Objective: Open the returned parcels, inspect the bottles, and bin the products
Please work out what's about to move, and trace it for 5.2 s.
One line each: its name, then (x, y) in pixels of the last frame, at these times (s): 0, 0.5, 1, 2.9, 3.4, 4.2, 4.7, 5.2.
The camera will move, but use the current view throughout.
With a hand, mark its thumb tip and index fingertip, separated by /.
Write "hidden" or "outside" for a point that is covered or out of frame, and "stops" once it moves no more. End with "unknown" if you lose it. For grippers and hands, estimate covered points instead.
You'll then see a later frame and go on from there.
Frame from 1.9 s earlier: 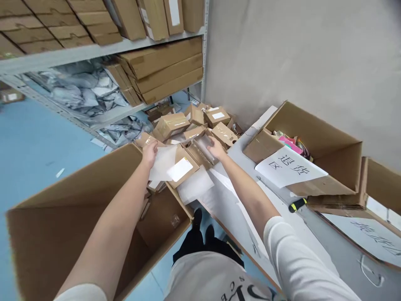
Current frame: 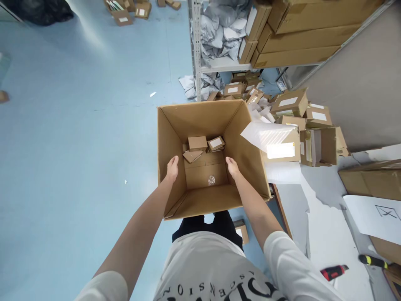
small taped cardboard parcel: (197, 143) (197, 143) (197, 143) (197, 141) (198, 145) (200, 152) (202, 154) (209, 160)
left hand: (177, 157)/(177, 156) (179, 156)/(178, 155) (183, 152)/(183, 152) (192, 146)/(189, 146) unknown
right hand: (227, 158)/(226, 158) (229, 153)/(229, 153) (224, 147)/(224, 148) unknown

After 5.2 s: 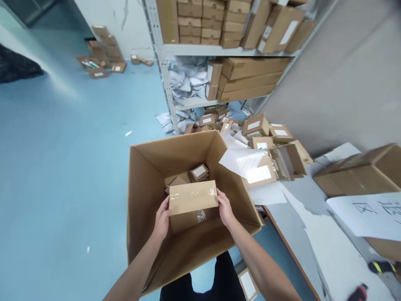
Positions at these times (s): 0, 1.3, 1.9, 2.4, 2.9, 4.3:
small taped cardboard parcel: (193, 199) (346, 259) (343, 252) (347, 253) (332, 247) (352, 262)
left hand: (171, 210)/(171, 194) (330, 246)/(321, 224) (332, 242)/(321, 220) (332, 241)/(320, 218) (313, 236)/(308, 227) (338, 241)/(325, 228)
right hand: (219, 196)/(215, 189) outside/(368, 284) (374, 290)/(364, 283) (368, 288)/(367, 279) (343, 285)/(350, 275) (387, 298)/(366, 291)

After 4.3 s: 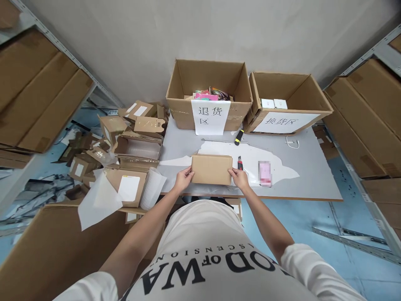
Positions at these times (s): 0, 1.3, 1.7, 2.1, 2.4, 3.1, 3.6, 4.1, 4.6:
left hand: (195, 172)/(194, 165) (198, 172)/(194, 166) (192, 175)/(191, 169) (196, 182)/(194, 175) (195, 180)/(196, 177) (195, 172)/(194, 167) (196, 169)/(195, 165) (196, 169)/(194, 165) (191, 175)/(190, 170)

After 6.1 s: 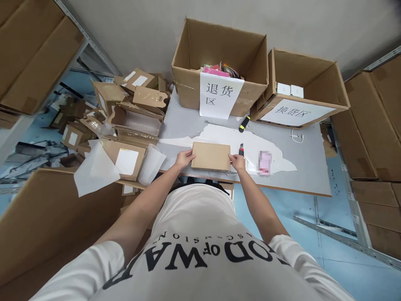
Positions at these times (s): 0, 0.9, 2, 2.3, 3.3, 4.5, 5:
red and black utility knife: (241, 151) (241, 151) (241, 151) (241, 151) (245, 154) (243, 137) (194, 143)
left hand: (198, 155)/(195, 150) (195, 168)/(194, 162) (197, 155)/(193, 147) (197, 153)/(192, 146) (205, 161)/(206, 154) (208, 168)/(210, 157) (204, 170)/(209, 157)
right hand: (229, 154)/(229, 160) (225, 171)/(225, 164) (229, 152)/(229, 153) (229, 151)/(229, 154) (240, 162)/(243, 157) (245, 148)/(244, 141) (218, 153)/(212, 145)

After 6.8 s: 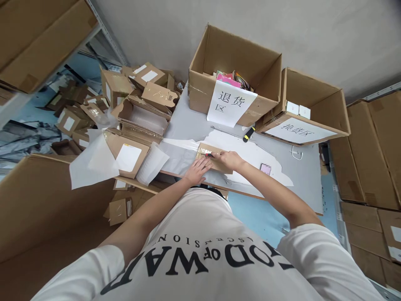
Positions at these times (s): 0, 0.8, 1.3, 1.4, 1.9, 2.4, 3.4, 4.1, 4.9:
red and black utility knife: (213, 156) (245, 165) (254, 174) (257, 173) (243, 176) (243, 176) (245, 174) (241, 166) (238, 165)
right hand: (222, 159)/(212, 153) (253, 170)/(243, 163) (264, 179)/(254, 171) (263, 179)/(258, 170) (245, 181)/(245, 173) (243, 181)/(244, 173) (241, 180)/(246, 172) (239, 174)/(242, 167) (237, 175)/(238, 167)

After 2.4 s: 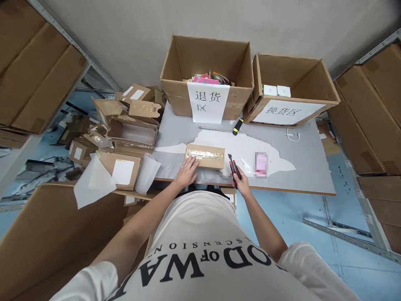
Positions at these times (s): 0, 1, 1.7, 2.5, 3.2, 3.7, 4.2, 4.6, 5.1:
red and black utility knife: (234, 168) (237, 166) (233, 159) (232, 159) (232, 155) (230, 158) (228, 161) (228, 161) (232, 161)
right hand: (234, 173)/(236, 165) (234, 173)/(240, 164) (233, 168)/(235, 160) (232, 169)/(232, 161) (230, 159)/(234, 148) (212, 158)/(213, 146) (191, 155)/(190, 144) (195, 153)/(193, 146) (231, 171)/(234, 164)

